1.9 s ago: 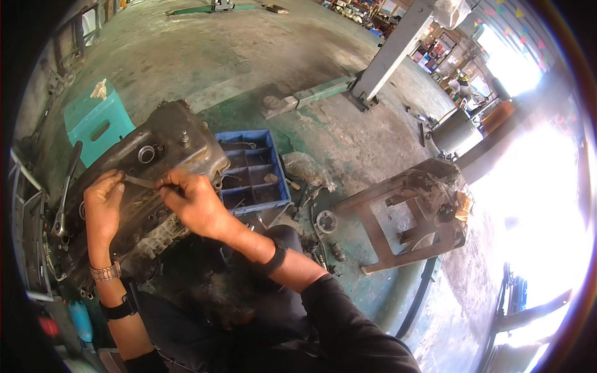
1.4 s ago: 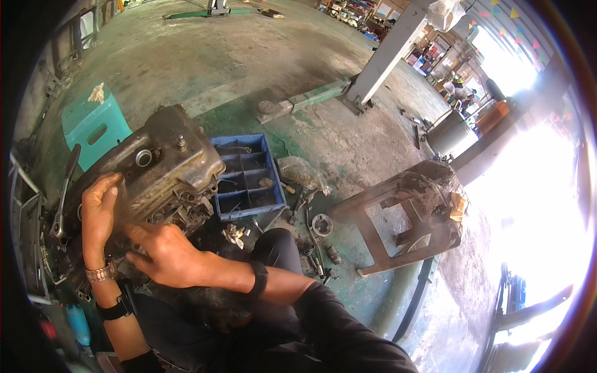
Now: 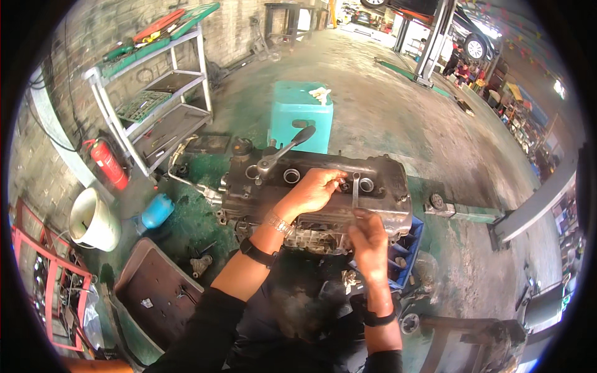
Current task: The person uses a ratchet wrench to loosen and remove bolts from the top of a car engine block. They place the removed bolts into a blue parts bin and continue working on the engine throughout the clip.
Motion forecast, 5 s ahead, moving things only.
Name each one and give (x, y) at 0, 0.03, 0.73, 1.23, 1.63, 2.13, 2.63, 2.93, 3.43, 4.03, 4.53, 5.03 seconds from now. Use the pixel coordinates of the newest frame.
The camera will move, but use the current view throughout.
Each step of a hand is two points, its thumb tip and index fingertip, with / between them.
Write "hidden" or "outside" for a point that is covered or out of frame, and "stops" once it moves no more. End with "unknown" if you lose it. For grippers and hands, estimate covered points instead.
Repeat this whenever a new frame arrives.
small silver spanner: (355, 195) (356, 197) (364, 198) (359, 202) (343, 202) (425, 230) (413, 279) (390, 295) (359, 299) (362, 295) hidden hidden
left hand: (338, 184)/(345, 178) (338, 184)/(346, 178) (343, 188)/(347, 181) (341, 189)/(345, 184) (337, 186)/(346, 180) (339, 184)/(339, 179) (336, 182)/(329, 178) (324, 178)/(320, 176) (308, 174)/(302, 175) (323, 179)/(316, 178) (340, 190)/(335, 183) (271, 164)/(269, 158)
right hand: (349, 226)/(352, 213) (356, 227)/(358, 212) (385, 207)/(378, 204) (374, 218)/(369, 210) (331, 230)/(330, 219) (414, 249)/(427, 232) (408, 287)/(411, 283) (390, 301)/(390, 297) (359, 311)/(359, 309) (365, 325)/(364, 325) (454, 240)/(455, 231) (321, 141)/(321, 132)

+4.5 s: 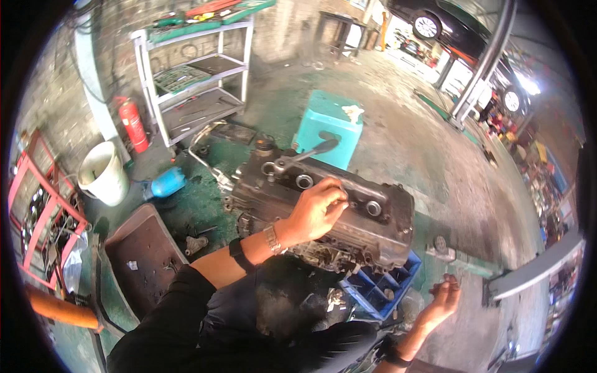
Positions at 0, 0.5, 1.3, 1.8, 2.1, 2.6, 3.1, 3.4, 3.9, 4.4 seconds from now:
ratchet wrench with black handle: (307, 154) (307, 155) (320, 168) (318, 181) (315, 165) (312, 200) (316, 165) (320, 189) (298, 209) (315, 167)
left hand: (347, 206)/(345, 198) (288, 165)/(289, 159) (293, 166)/(295, 163) (291, 164)/(292, 165) (290, 165)/(289, 171) (291, 162)/(290, 170) (290, 163)/(287, 171) stops
right hand: (445, 284)/(449, 276) (341, 155)/(343, 147) (333, 166)/(344, 164) (345, 201)/(352, 187) (343, 169)/(343, 154) (320, 226)/(330, 210) (341, 170)/(344, 157) (344, 213)/(352, 196) (295, 246)/(309, 222) (344, 173)/(343, 156)

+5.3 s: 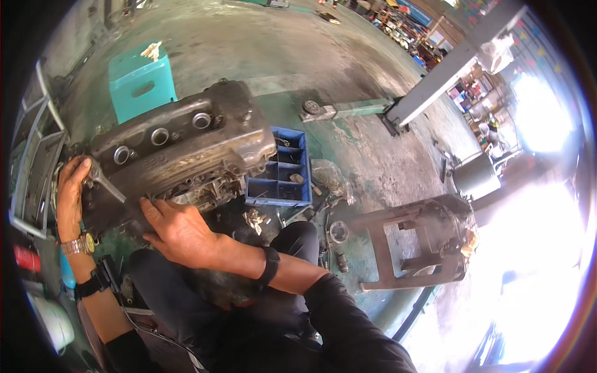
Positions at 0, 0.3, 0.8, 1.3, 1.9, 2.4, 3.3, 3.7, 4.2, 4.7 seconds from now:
ratchet wrench with black handle: (118, 195) (121, 151) (115, 126) (120, 178) (128, 153) (124, 128) (125, 196) (130, 140) (122, 133) (125, 196)
left hand: (83, 161)/(85, 155) (78, 159)/(81, 154) (76, 157)/(77, 152) (78, 159)/(81, 155) (91, 157)/(98, 165) (97, 153)/(102, 162) (98, 156)/(102, 161) (97, 155)/(102, 161) (97, 154)/(102, 161) (99, 160)/(101, 163)
right hand: (151, 235)/(146, 197) (161, 152)/(158, 135) (142, 121)/(140, 108) (158, 206)/(159, 174) (171, 155)/(161, 131) (155, 106)/(145, 95) (152, 240)/(144, 202) (169, 130)/(156, 111) (154, 113)/(144, 97) (152, 245)/(146, 200)

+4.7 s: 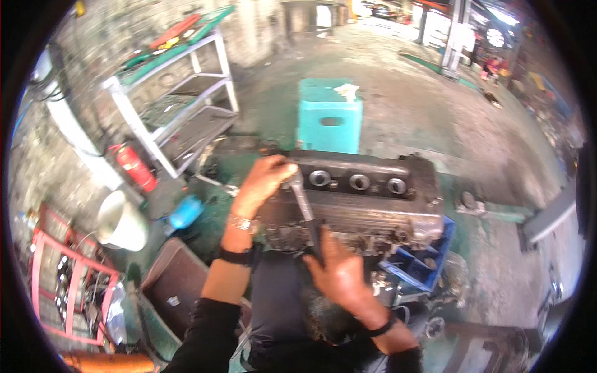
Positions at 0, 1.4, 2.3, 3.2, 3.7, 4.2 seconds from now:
ratchet wrench with black handle: (306, 209) (331, 185) (335, 170) (327, 202) (333, 191) (329, 157)
right hand: (307, 258)/(326, 224) (362, 207)/(371, 189) (372, 178)/(368, 159) (347, 235)/(356, 213) (363, 218)/(364, 194) (358, 155)/(351, 138)

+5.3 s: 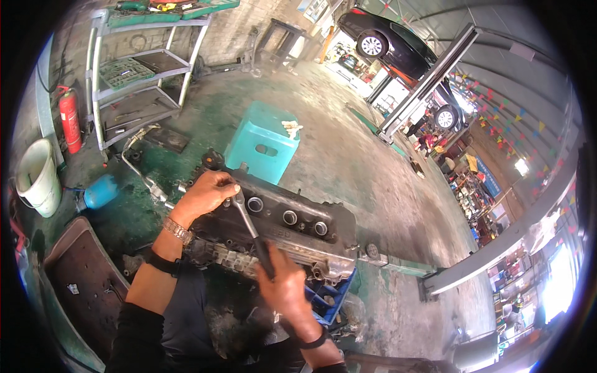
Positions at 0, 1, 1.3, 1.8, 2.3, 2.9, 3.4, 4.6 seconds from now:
ratchet wrench with black handle: (252, 229) (258, 227) (253, 224) (262, 218) (268, 190) (253, 225) (266, 192) (249, 227)
right hand: (257, 265)/(270, 239) (269, 255)/(281, 233) (258, 247)/(267, 225) (273, 237)/(272, 219) (288, 199)/(290, 183) (258, 256)/(269, 233) (290, 202)/(294, 187) (253, 262)/(266, 240)

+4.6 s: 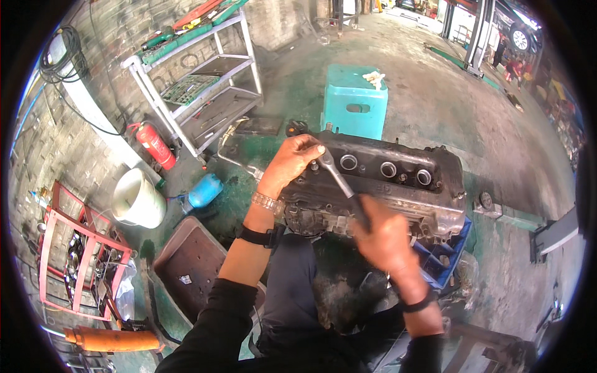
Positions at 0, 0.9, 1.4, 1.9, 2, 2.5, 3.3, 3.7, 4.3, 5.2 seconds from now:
ratchet wrench with black handle: (346, 188) (343, 136) (355, 175) (356, 172) (358, 171) (361, 169) (362, 168) (363, 169) (362, 168) (361, 154)
right hand: (354, 224)/(365, 199) (370, 129)/(360, 117) (379, 205)/(384, 183) (378, 195)/(379, 176) (376, 192)/(378, 172) (379, 188)/(377, 168) (380, 188)/(377, 169) (379, 189)/(377, 168) (379, 189)/(378, 168) (388, 169)/(385, 150)

